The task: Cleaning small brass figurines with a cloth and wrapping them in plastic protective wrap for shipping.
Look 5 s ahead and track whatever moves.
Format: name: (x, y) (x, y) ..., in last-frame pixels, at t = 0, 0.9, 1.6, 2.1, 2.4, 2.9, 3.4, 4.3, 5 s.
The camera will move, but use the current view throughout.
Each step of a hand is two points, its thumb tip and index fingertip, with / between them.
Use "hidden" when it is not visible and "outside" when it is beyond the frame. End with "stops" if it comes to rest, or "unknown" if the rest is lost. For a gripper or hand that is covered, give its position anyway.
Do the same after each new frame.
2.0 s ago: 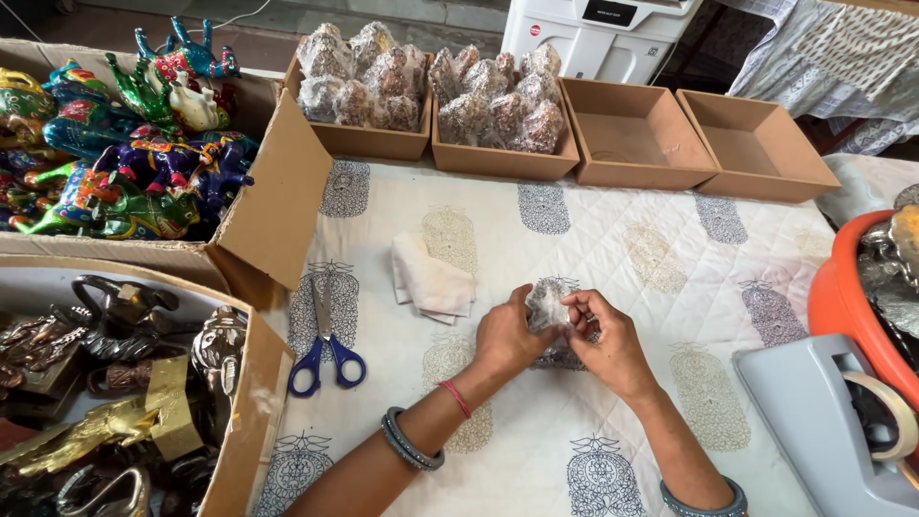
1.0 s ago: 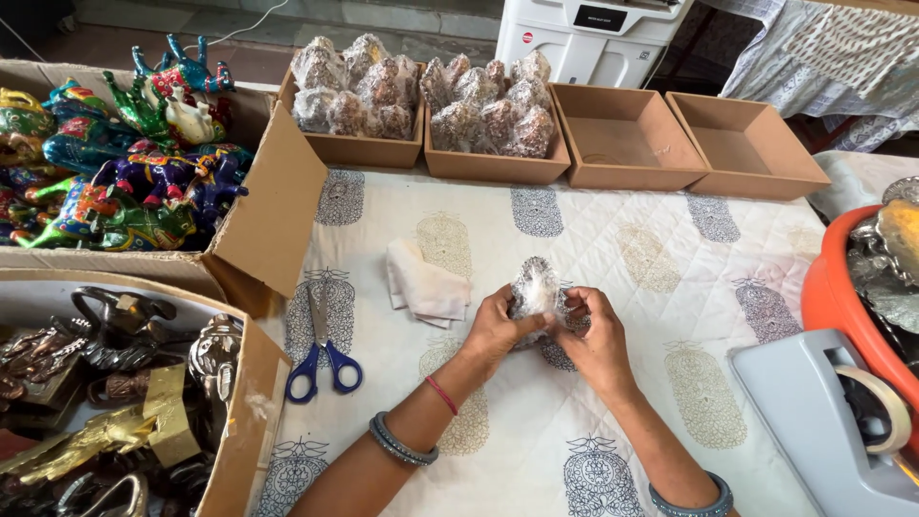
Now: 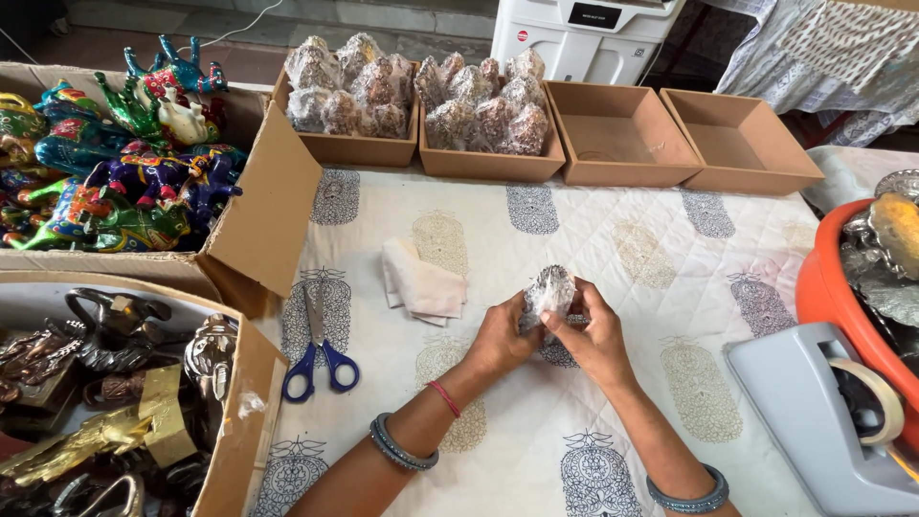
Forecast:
left hand: (543, 328)/(540, 306) (539, 309)/(545, 304) (545, 316)/(534, 317) (537, 313)/(539, 301) (538, 318)/(529, 298) (542, 330)/(533, 297) stops
right hand: (545, 315)/(560, 281) (570, 309)/(556, 293) (550, 328)/(551, 312) (560, 313)/(551, 307) (548, 323)/(548, 314) (550, 322)/(547, 310) (548, 310)/(556, 314) (547, 311)/(563, 328) (547, 308)/(554, 313)

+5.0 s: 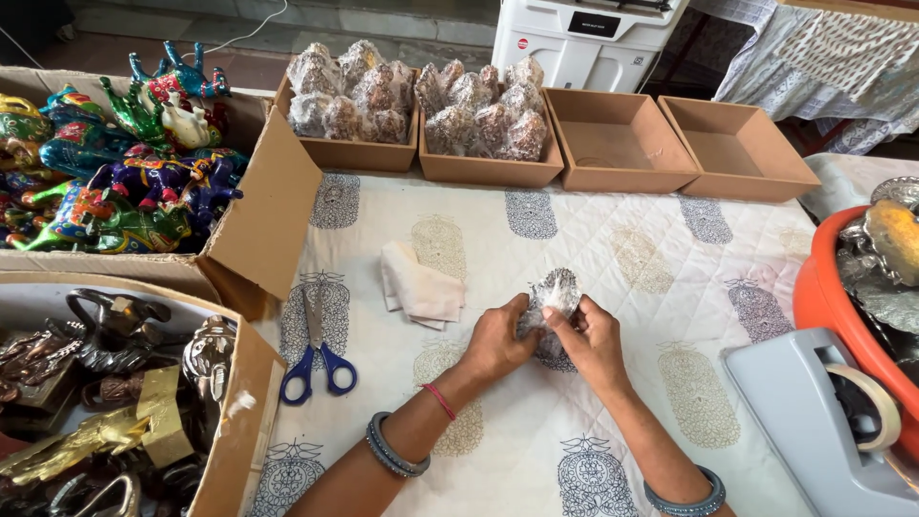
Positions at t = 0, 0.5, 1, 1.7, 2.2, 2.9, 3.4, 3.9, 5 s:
plastic-wrapped small figurine: (553, 306) (549, 310) (550, 309) (547, 302) (547, 304) (545, 304) (553, 307) (534, 310) (535, 313)
left hand: (536, 334)/(527, 318) (540, 331)/(531, 304) (540, 335)/(530, 309) (540, 333)/(523, 292) (528, 316)/(539, 300) (543, 332)/(525, 296) (541, 333)/(532, 302) (531, 333)/(515, 303) (534, 336)/(513, 303)
right hand: (548, 312)/(555, 318) (560, 308)/(554, 312) (552, 310)/(554, 313) (556, 318)/(554, 310) (559, 315)/(556, 309) (554, 318)/(555, 316) (551, 317)/(556, 319) (611, 376)/(615, 358) (901, 491)/(889, 481)

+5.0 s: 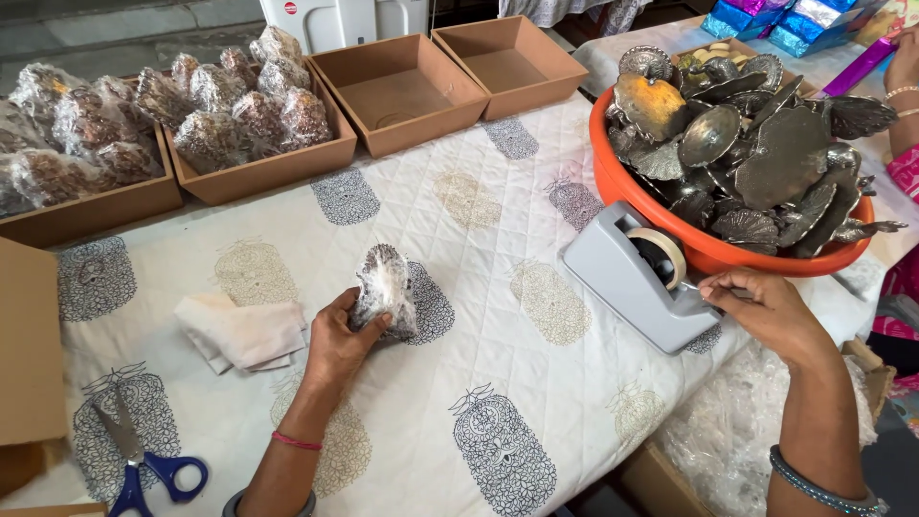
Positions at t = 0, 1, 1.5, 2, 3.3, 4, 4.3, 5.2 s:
plastic-wrapped small figurine: (383, 293) (384, 289) (380, 283) (374, 268) (386, 268) (375, 272) (382, 271) (392, 277)
strip of clear tape: (692, 287) (746, 328) (581, 306) (381, 279) (401, 277) hidden hidden hidden
left hand: (389, 316)/(360, 292) (389, 314)/(363, 291) (377, 307)/(351, 279) (382, 293)/(361, 275) (397, 296)/(371, 273) (379, 295)/(376, 273) (367, 283)/(374, 271) (379, 279)/(385, 272)
right hand: (710, 294)/(702, 290) (753, 335)/(750, 339) (720, 302)/(716, 296) (385, 286)/(395, 289) (398, 288)/(419, 277) (440, 255)/(441, 258) (420, 267)/(418, 275) (406, 283)/(398, 272)

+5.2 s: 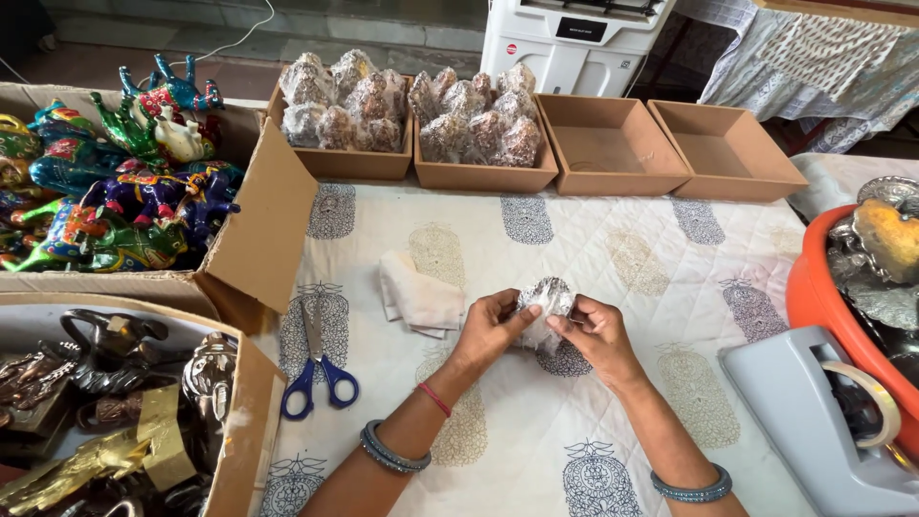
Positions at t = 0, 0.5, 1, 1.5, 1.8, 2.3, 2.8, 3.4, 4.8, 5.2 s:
plastic-wrapped small figurine: (544, 310) (544, 311) (566, 294) (525, 298) (531, 317) (539, 317) (537, 317) (538, 324) (518, 179) (463, 134)
left hand: (536, 307)/(537, 304) (536, 314)/(535, 305) (535, 302)/(526, 281) (530, 310)/(526, 287) (525, 306)/(533, 305) (534, 313)/(516, 295) (532, 312)/(519, 299) (534, 315)/(517, 298) (505, 289)/(507, 286) (508, 292)/(509, 290)
right hand: (554, 321)/(549, 309) (555, 317)/(550, 312) (578, 299)/(582, 307) (555, 313)/(549, 306) (560, 306)/(558, 294) (550, 316)/(548, 308) (549, 316)/(549, 308) (549, 320)/(547, 309) (530, 175)/(534, 158) (471, 128)/(473, 109)

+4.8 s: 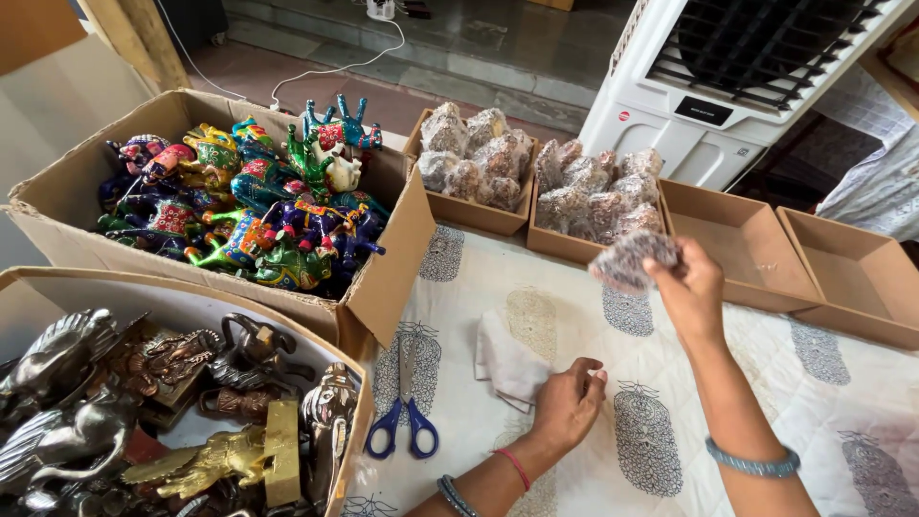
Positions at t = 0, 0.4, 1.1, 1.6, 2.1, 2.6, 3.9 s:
plastic-wrapped small figurine: (633, 261) (575, 203) (560, 199) (595, 173) (574, 160) (566, 159) (556, 175)
left hand: (601, 372)/(600, 368) (602, 375)/(600, 371) (601, 376)/(600, 375) (602, 378)/(600, 384) stops
right hand: (647, 261)/(655, 245) (590, 201)/(596, 183) (568, 208)/(579, 192) (612, 172)/(618, 163) (594, 159)/(600, 147) (580, 162)/(585, 152) (582, 182)/(580, 162)

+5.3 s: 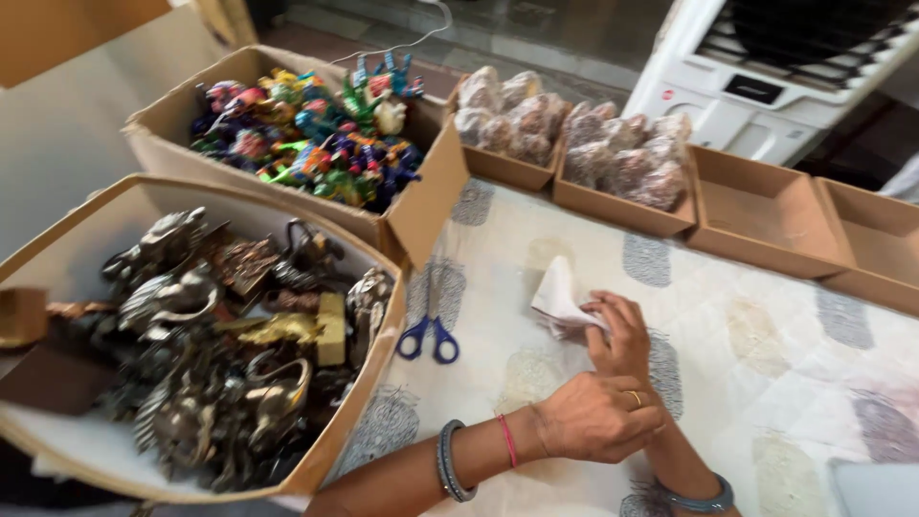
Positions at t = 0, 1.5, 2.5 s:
folded white cloth: (563, 300) (609, 314) (611, 317)
left hand: (644, 434)/(652, 421) (299, 265)/(302, 250) (308, 247)/(319, 231)
right hand: (591, 326)/(587, 304) (600, 351)/(603, 324) (601, 353)/(604, 327)

